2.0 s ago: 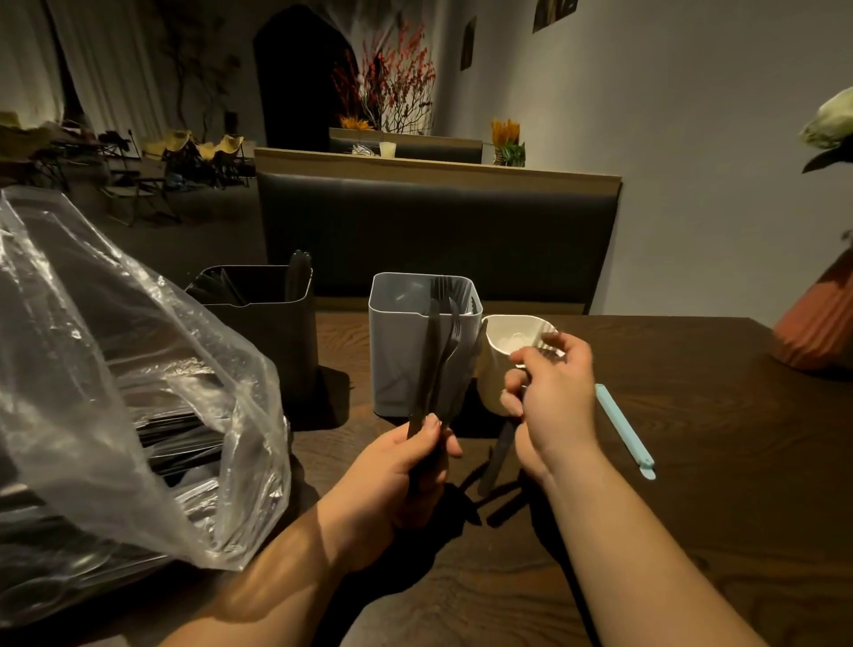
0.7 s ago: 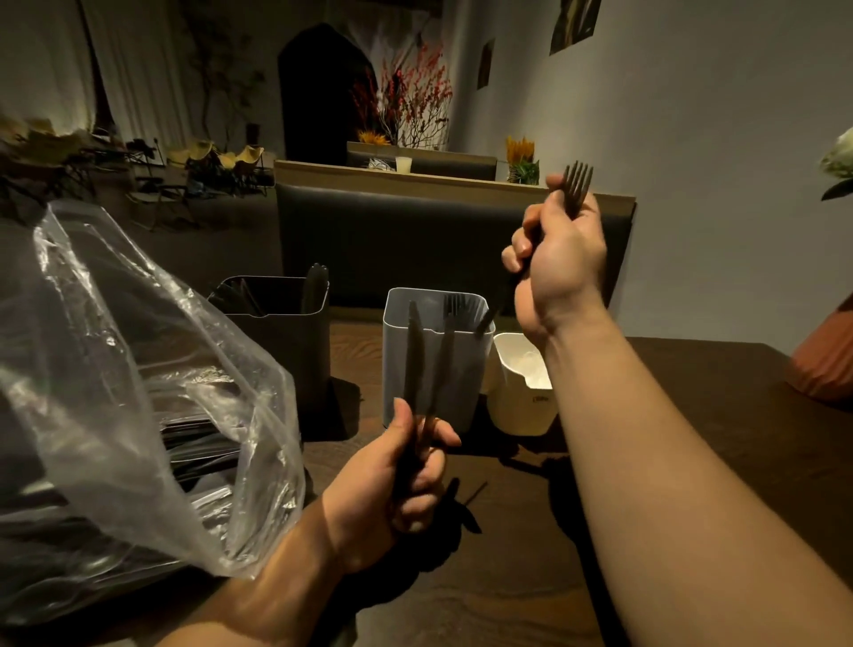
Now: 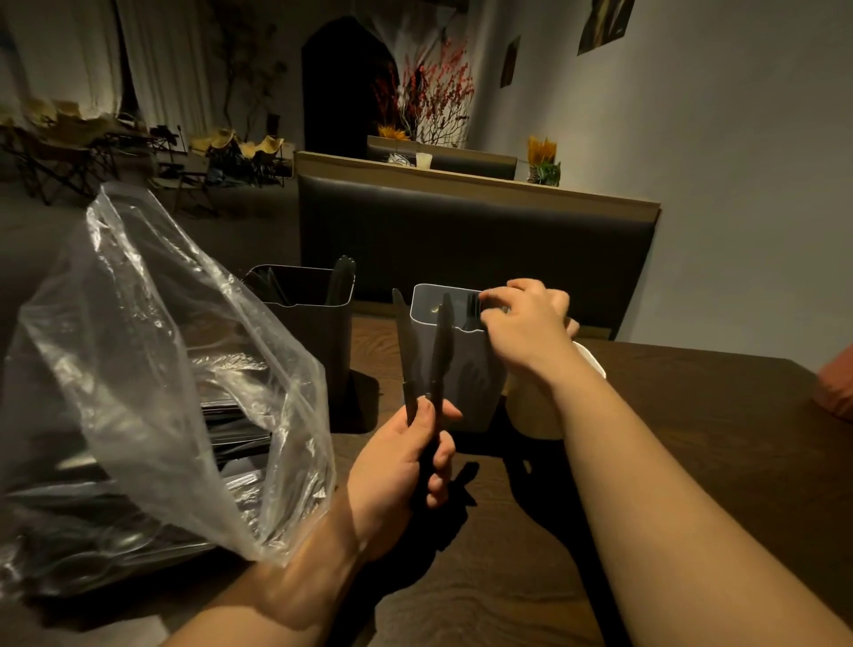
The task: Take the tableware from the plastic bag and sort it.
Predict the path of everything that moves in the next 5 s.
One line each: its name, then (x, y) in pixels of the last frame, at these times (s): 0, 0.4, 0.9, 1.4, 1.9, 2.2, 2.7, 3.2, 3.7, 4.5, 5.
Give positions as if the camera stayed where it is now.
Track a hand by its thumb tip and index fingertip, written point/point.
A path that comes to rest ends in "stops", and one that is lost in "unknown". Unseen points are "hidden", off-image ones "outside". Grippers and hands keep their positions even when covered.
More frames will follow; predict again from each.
clear plastic bag of cutlery: (167, 407) (167, 407) (167, 407) (167, 407) (167, 407) (167, 407) (167, 407) (180, 391) (180, 435) (195, 448) (201, 441)
black plastic knives: (424, 390) (437, 393) (440, 395) (427, 374) (397, 193) (360, 250) hidden hidden hidden hidden hidden
left hand: (434, 399)/(459, 419) (420, 388)/(460, 443) (434, 394)/(451, 442) (413, 380)/(436, 418) (370, 375)/(394, 398) (402, 383)/(406, 409) (509, 424)/(495, 456) (157, 477)/(167, 451) outside/(82, 567) (47, 633)/(78, 551) outside/(48, 577)
right hand: (485, 304)/(484, 289) (465, 340)/(456, 317) (462, 354)/(454, 328) (443, 340)/(441, 319) (429, 160)/(440, 140) (364, 240)/(371, 186) (360, 252)/(353, 229) (236, 436)/(221, 413) (207, 471)/(176, 371) (182, 480)/(158, 408) (204, 492)/(155, 407)

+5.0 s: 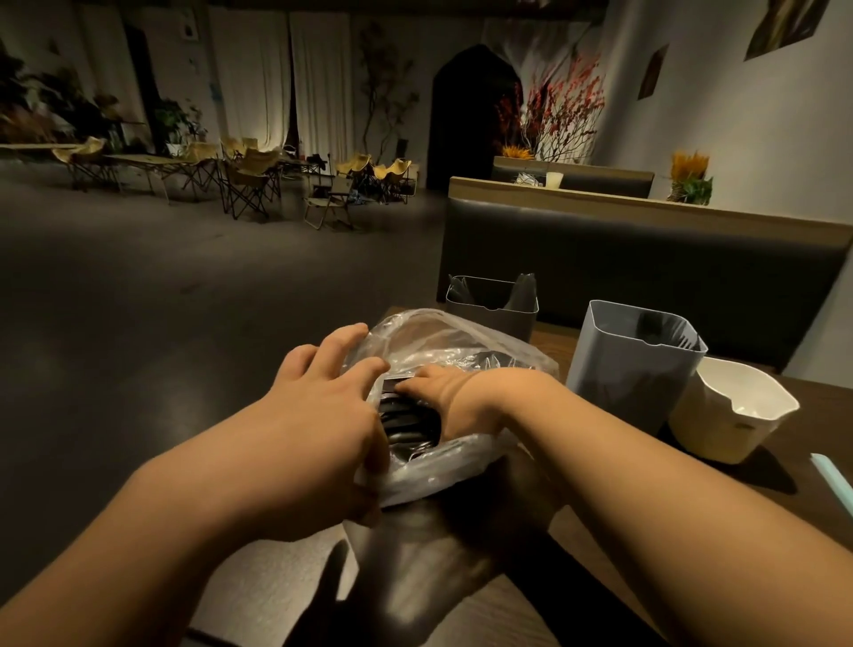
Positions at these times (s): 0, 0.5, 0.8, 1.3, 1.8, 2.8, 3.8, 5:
clear plastic bag of cutlery: (440, 407) (437, 398) (439, 400) (432, 372) (430, 378) stops
bundle of black plastic cutlery: (407, 416) (395, 425) (402, 400) (443, 299) (478, 281) (682, 244) (634, 404) (606, 412)
small clear plastic spoon: hidden hidden hidden (450, 323) (477, 309) (714, 206) (634, 425) (713, 416)
left hand: (396, 510)/(385, 471) (397, 500)/(358, 497) (394, 492)/(394, 441) (443, 380)/(385, 222) (420, 309)/(370, 248) (618, 419)/(655, 376) (649, 497)/(636, 451) (656, 469)/(648, 458)
right hand: (432, 446)/(393, 379) (417, 442)/(397, 382) (413, 423)/(403, 387) (447, 350)/(429, 310) (471, 333)/(461, 304) (630, 235)/(622, 236) (604, 425)/(605, 424) (675, 405)/(661, 404)

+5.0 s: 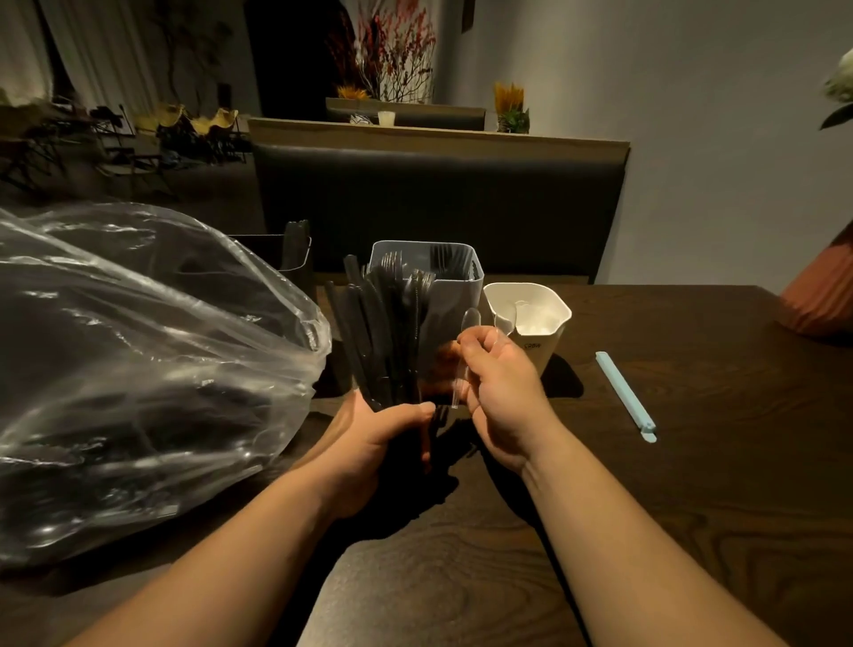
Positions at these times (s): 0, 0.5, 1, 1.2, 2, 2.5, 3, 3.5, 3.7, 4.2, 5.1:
bundle of black plastic cutlery: (389, 360) (397, 362) (394, 359) (395, 359) (399, 359) (398, 355) (381, 353) (372, 355) (381, 353) (385, 352) (371, 355)
small clear plastic spoon: (496, 336) (601, 276) (578, 251) (557, 273) (551, 240) (543, 291) hidden hidden hidden hidden hidden
small clear plastic spoon: (464, 350) (560, 309) (537, 291) (528, 315) hidden hidden hidden hidden hidden hidden hidden
small clear plastic spoon: hidden hidden hidden hidden hidden (430, 395) (420, 386) (437, 369) (517, 281) hidden hidden
left hand: (443, 410)/(442, 397) (450, 411)/(438, 408) (443, 412)/(440, 397) (444, 412)/(436, 399) (450, 417)/(445, 399) (446, 416)/(433, 395) (440, 401)/(417, 383) (435, 395)/(426, 367) (435, 399)/(423, 396) (441, 405)/(412, 379) (438, 410)/(417, 389)
right hand: (462, 334)/(449, 336) (560, 281)/(552, 260) (544, 265)/(539, 261) (541, 285)/(528, 296) (552, 234)/(531, 222) (536, 282)/(535, 268) (499, 276)/(501, 282) (445, 355)/(442, 344) (519, 258)/(518, 251) (521, 316)/(528, 315) (476, 246)/(462, 257)

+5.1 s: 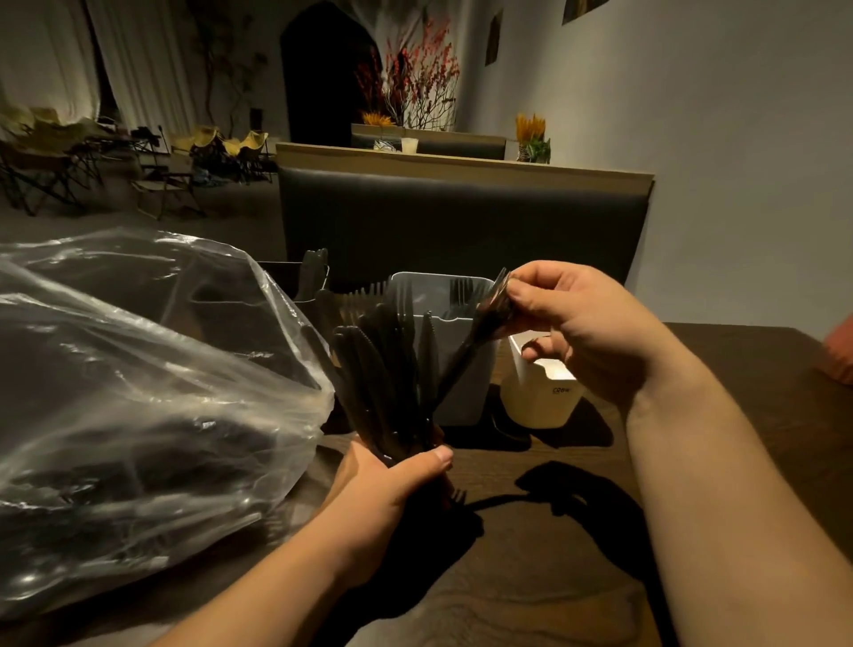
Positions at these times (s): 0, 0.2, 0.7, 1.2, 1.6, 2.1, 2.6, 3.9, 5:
black plastic forks: (469, 350) (500, 292) (509, 261) (493, 272) (545, 225) (511, 261) (483, 300) hidden hidden
black plastic forks: hidden hidden hidden hidden hidden hidden hidden (458, 309) (565, 224)
left hand: (456, 460)/(433, 430) (456, 446)/(426, 422) (454, 449)/(431, 425) (456, 442)/(426, 412) (441, 428)/(407, 404) (439, 430)/(405, 416) (450, 435)/(405, 409) (442, 447)/(412, 426) (437, 422)/(398, 391)
right hand: (503, 285)/(488, 297) (560, 234)/(542, 225) (558, 196)/(560, 172) (523, 212)/(526, 184) (622, 150)/(632, 118) (540, 208)/(541, 182) (492, 274)/(483, 263) (480, 262)/(468, 253) (641, 167)/(655, 125)

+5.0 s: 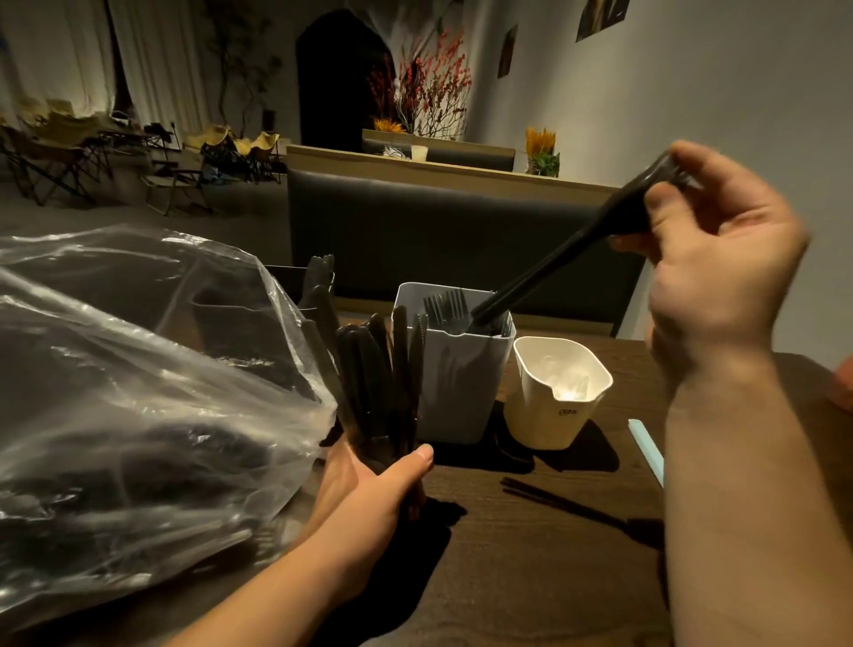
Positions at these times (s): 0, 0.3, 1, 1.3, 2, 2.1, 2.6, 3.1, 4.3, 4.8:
bundle of black plastic cutlery: (377, 403) (376, 402) (378, 401) (380, 401) (397, 404) (394, 403) (371, 396) (256, 372) (242, 343) (331, 360)
black plastic forks: (580, 243) (552, 259) (494, 286) (472, 310) hidden hidden hidden hidden hidden hidden
black plastic knives: hidden hidden hidden hidden (445, 383) (447, 376) (454, 365) (453, 261) (332, 283) hidden
left hand: (439, 441)/(400, 405) (441, 436)/(392, 401) (440, 437)/(405, 409) (434, 442)/(409, 406) (461, 453)/(420, 411) (452, 457)/(413, 413) (430, 442)/(405, 407) (332, 387)/(344, 389) (316, 351)/(319, 360) (395, 394)/(399, 430)
right hand: (663, 188)/(679, 146) (613, 204)/(627, 164) (517, 256)/(516, 219) (465, 310)/(457, 290) (431, 356)/(427, 339) (442, 356)/(432, 345) (467, 305)/(460, 289) (515, 189)/(545, 154) (337, 312)/(336, 258) (392, 283)/(392, 274)

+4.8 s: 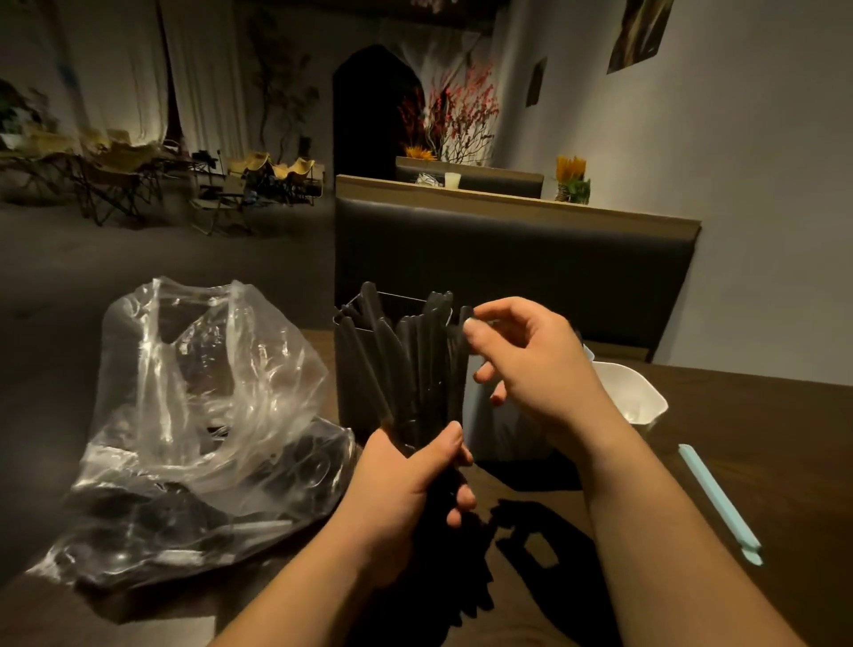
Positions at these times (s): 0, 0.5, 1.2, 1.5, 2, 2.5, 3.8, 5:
bundle of black plastic cutlery: (411, 390) (445, 421) (444, 410) (431, 406) (432, 395) (418, 396) (358, 378) (538, 407)
black plastic cutlery pieces: hidden hidden (505, 389) (491, 385) (551, 434) (491, 389) (449, 282) hidden
left hand: (471, 423)/(471, 457) (494, 474)/(482, 442) (500, 471)/(484, 443) (495, 466)/(483, 439) (478, 442)/(501, 451) (470, 435)/(476, 421) (415, 400)/(405, 406) (448, 414)/(489, 461)
right hand: (466, 320)/(466, 311) (437, 368)/(452, 338) (495, 319)/(500, 304) (511, 299)/(505, 299) (484, 358)/(474, 360) (509, 330)/(495, 322) (480, 213)/(455, 219) (491, 450)/(507, 479)

